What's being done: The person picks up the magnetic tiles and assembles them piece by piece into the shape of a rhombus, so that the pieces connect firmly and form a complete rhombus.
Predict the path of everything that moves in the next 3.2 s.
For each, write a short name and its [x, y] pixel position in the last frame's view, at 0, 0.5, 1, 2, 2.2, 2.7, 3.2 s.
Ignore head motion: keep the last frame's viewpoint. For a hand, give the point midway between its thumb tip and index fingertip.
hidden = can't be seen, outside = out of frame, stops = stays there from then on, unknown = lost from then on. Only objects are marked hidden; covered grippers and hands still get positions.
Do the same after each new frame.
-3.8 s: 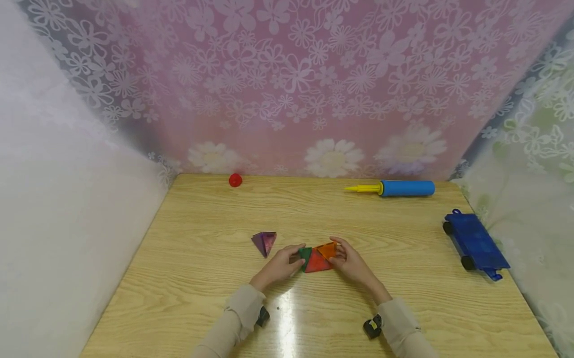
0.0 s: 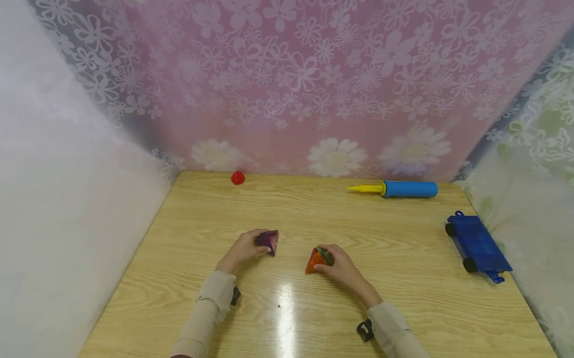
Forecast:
green and red joined magnetic tiles: [322, 256] [322, 250] [323, 250] [319, 248] stops
purple and pink magnetic tile pyramid: [268, 241] [283, 246] [297, 251] stops
left hand: [276, 240] [292, 245] [306, 249] [309, 249] stops

